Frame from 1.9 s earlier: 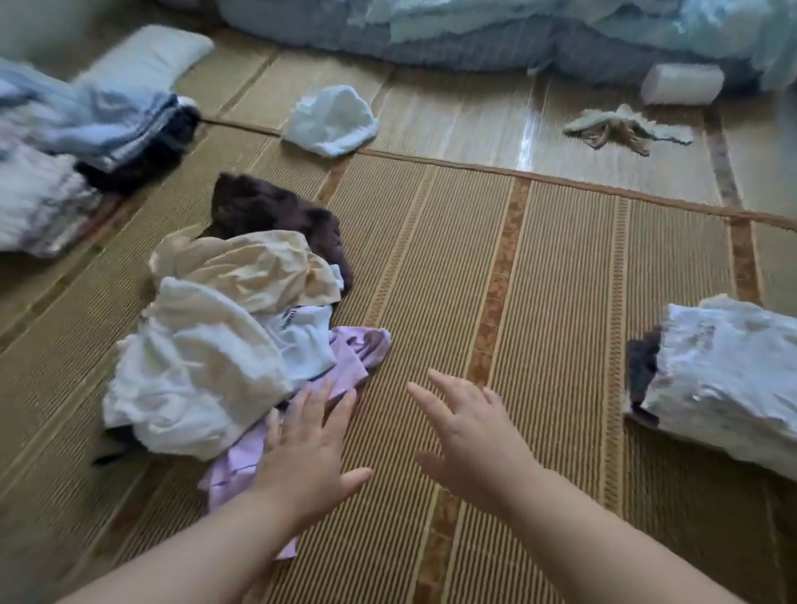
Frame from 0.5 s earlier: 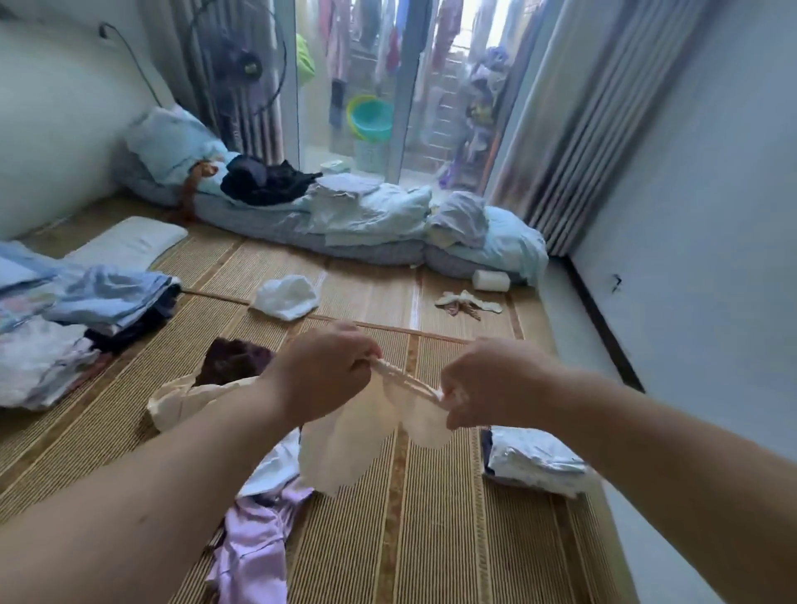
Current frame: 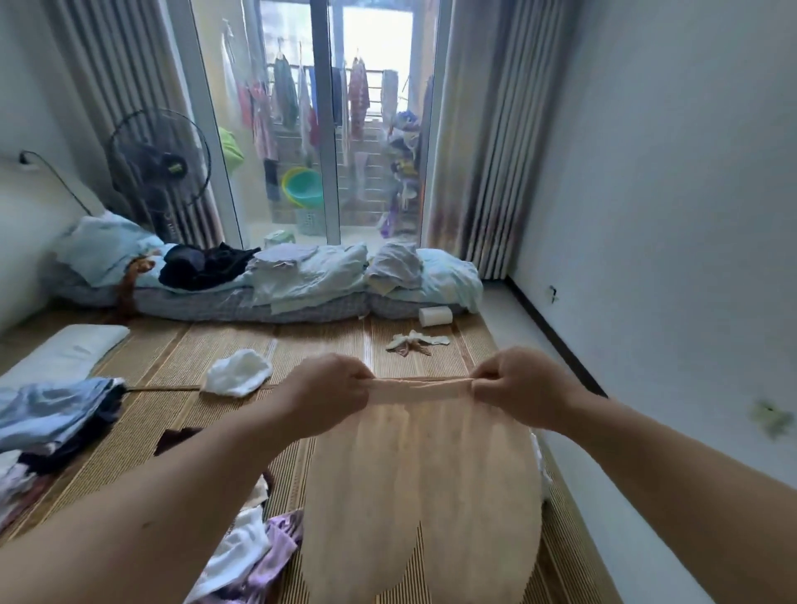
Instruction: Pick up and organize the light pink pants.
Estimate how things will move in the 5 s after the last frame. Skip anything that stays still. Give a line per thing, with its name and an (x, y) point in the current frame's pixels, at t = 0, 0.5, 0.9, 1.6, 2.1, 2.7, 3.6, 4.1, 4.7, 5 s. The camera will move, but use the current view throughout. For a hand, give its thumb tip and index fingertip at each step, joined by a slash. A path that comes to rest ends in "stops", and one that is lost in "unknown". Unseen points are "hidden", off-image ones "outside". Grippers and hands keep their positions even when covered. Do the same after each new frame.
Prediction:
light pink ruffled shorts: (423, 479) (422, 427) (421, 440) (389, 396) (390, 395) (399, 587) (392, 570) (417, 513) (508, 452) (505, 461)
left hand: (363, 386)/(376, 386) (438, 314)/(451, 347) (418, 391)/(418, 347) (373, 363)/(374, 360) (376, 399)/(364, 398) outside (379, 568)/(357, 535) (403, 524)/(406, 489) (515, 459)/(484, 430) (511, 484)/(488, 442)
right hand: (470, 384)/(468, 396) (414, 350)/(427, 337) (432, 365)/(418, 328) (397, 366)/(394, 354) (413, 385)/(412, 392) outside (407, 562)/(415, 548) (442, 514)/(426, 495) (510, 456)/(527, 436) (503, 476)/(525, 443)

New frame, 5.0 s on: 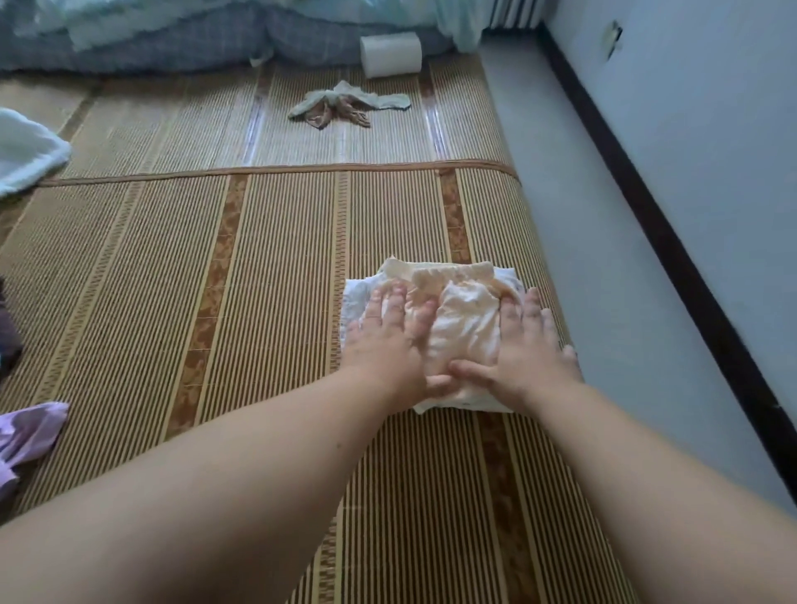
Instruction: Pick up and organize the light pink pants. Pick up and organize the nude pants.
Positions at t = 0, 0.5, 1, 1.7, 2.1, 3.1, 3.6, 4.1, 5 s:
light pink ruffled shorts: (458, 326) (437, 318) stops
left hand: (462, 374)/(428, 288) (350, 403)/(318, 295) outside outside unknown
right hand: (446, 359)/(511, 288) (313, 404)/(360, 301) outside outside unknown

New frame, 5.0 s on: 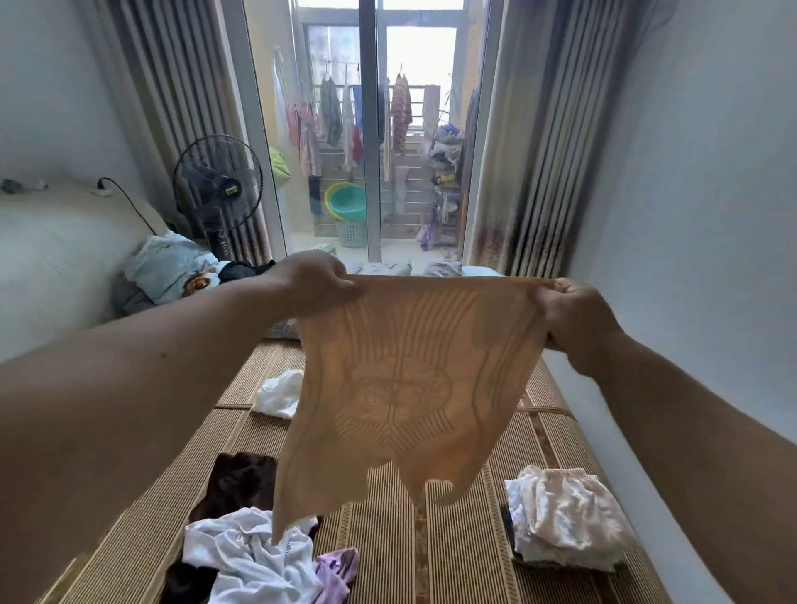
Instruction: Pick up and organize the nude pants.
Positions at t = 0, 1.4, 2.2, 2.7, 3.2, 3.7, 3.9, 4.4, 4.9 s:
nude stretch pants: (405, 380) (422, 410) (428, 361) (433, 495) (420, 601) outside outside outside outside
left hand: (366, 278)/(350, 293) (405, 332)/(416, 320) (403, 301)/(398, 298) (389, 541)/(387, 545) outside outside outside outside outside
right hand: (524, 284)/(516, 297) (474, 315)/(461, 312) (464, 300)/(454, 305) (449, 560)/(427, 548) outside outside/(415, 586) outside/(450, 584) outside outside

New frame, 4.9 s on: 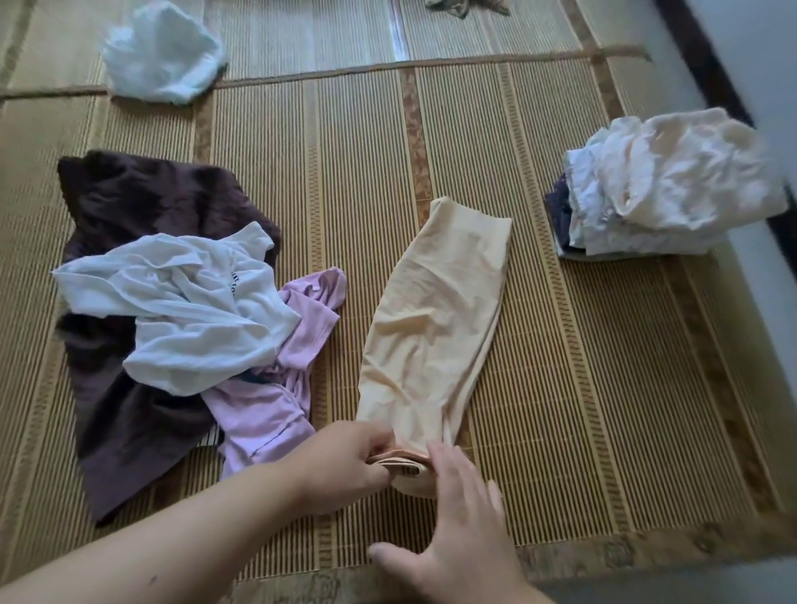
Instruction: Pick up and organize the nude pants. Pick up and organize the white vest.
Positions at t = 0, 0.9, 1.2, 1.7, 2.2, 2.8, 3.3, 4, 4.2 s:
nude stretch pants: (430, 336) (434, 330) (438, 322) (440, 338) (444, 323) (443, 294) (444, 220) (453, 238) (453, 238)
left hand: (386, 467)/(382, 463) (390, 345)/(395, 338) (422, 386)/(427, 327) (386, 421)/(408, 415) (408, 282)/(410, 300) (447, 336)/(436, 282) (449, 250)/(432, 200) (218, 382)/(183, 332) (207, 380)/(206, 353)
right hand: (378, 550)/(423, 427) (471, 350)/(461, 331) (430, 395)/(438, 327) (491, 414)/(472, 421) (485, 281)/(476, 286) (440, 336)/(460, 279) (442, 255)/(463, 190) (251, 320)/(272, 309) (264, 310)/(270, 313)

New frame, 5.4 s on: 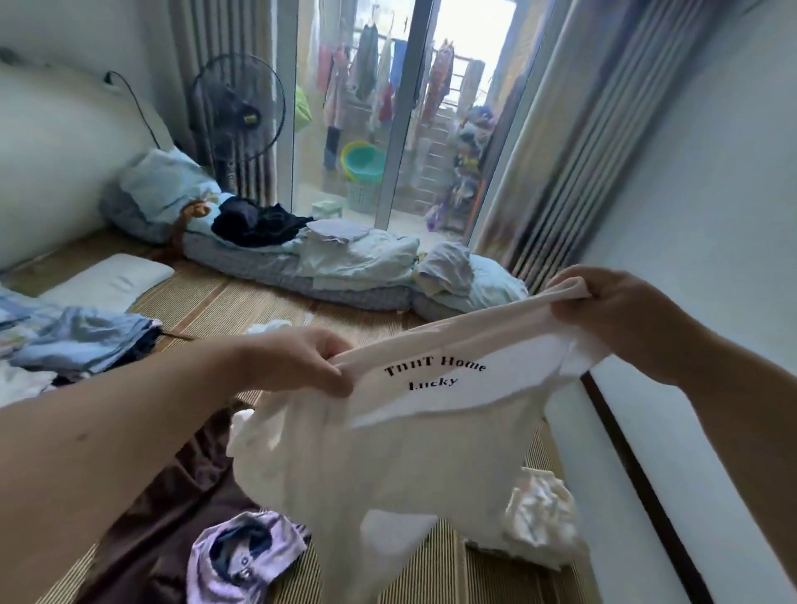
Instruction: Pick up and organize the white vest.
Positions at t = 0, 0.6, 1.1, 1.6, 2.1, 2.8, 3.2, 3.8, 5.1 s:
white vest with black lettering: (405, 436) (408, 443) (417, 444) (392, 486) (342, 476) (410, 434) (407, 428) (393, 466) (446, 435)
left hand: (348, 395)/(357, 393) (312, 320)/(313, 318) (316, 265)/(332, 290) (314, 291)/(321, 259) (288, 303)/(295, 304) (328, 254)/(322, 229) (316, 247)/(304, 246) (439, 300)/(432, 315) (416, 426)/(407, 408)
right hand: (552, 311)/(540, 307) (553, 334)/(559, 349) (564, 329)/(579, 331) (543, 373)/(541, 363) (513, 419)/(511, 400) (600, 329)/(578, 294) (589, 291)/(604, 322) (488, 296)/(485, 323) (509, 309)/(516, 293)

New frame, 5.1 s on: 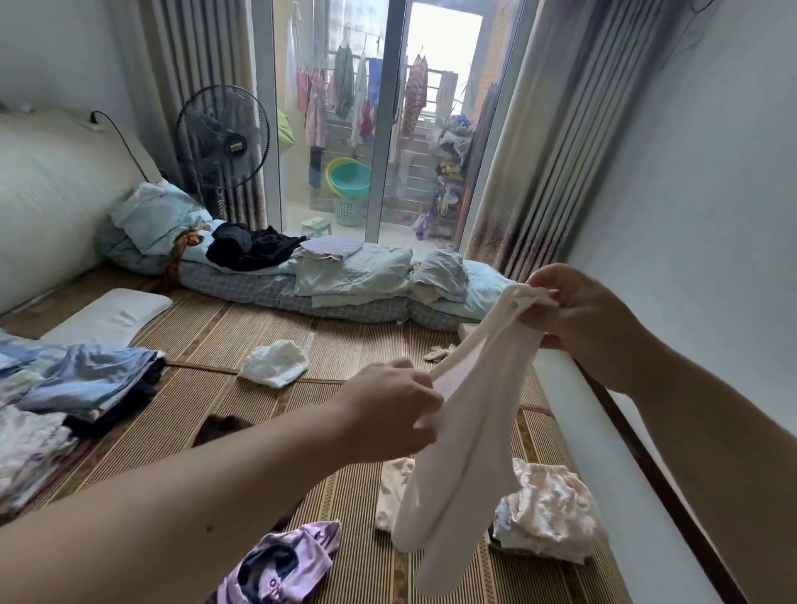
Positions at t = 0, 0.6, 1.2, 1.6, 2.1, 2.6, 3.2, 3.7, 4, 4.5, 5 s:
white vest with black lettering: (467, 436) (441, 479) (465, 470) (451, 494) (456, 518) (449, 587) (429, 560) (417, 599) (412, 600) outside outside
left hand: (439, 430)/(428, 415) (512, 350)/(515, 360) (475, 379)/(496, 359) (347, 322)/(356, 324) (347, 392)/(349, 392) (368, 410)/(373, 410) (384, 480)/(382, 486) outside (376, 548)/(383, 514) (376, 556)/(381, 515) outside/(384, 572)
right hand: (516, 313)/(520, 298) (478, 328)/(471, 340) (493, 351)/(491, 344) (615, 340)/(604, 332) (626, 453)/(621, 456) (583, 449)/(579, 451) (515, 523)/(506, 508) outside (449, 579)/(456, 550) (474, 573)/(508, 568) outside

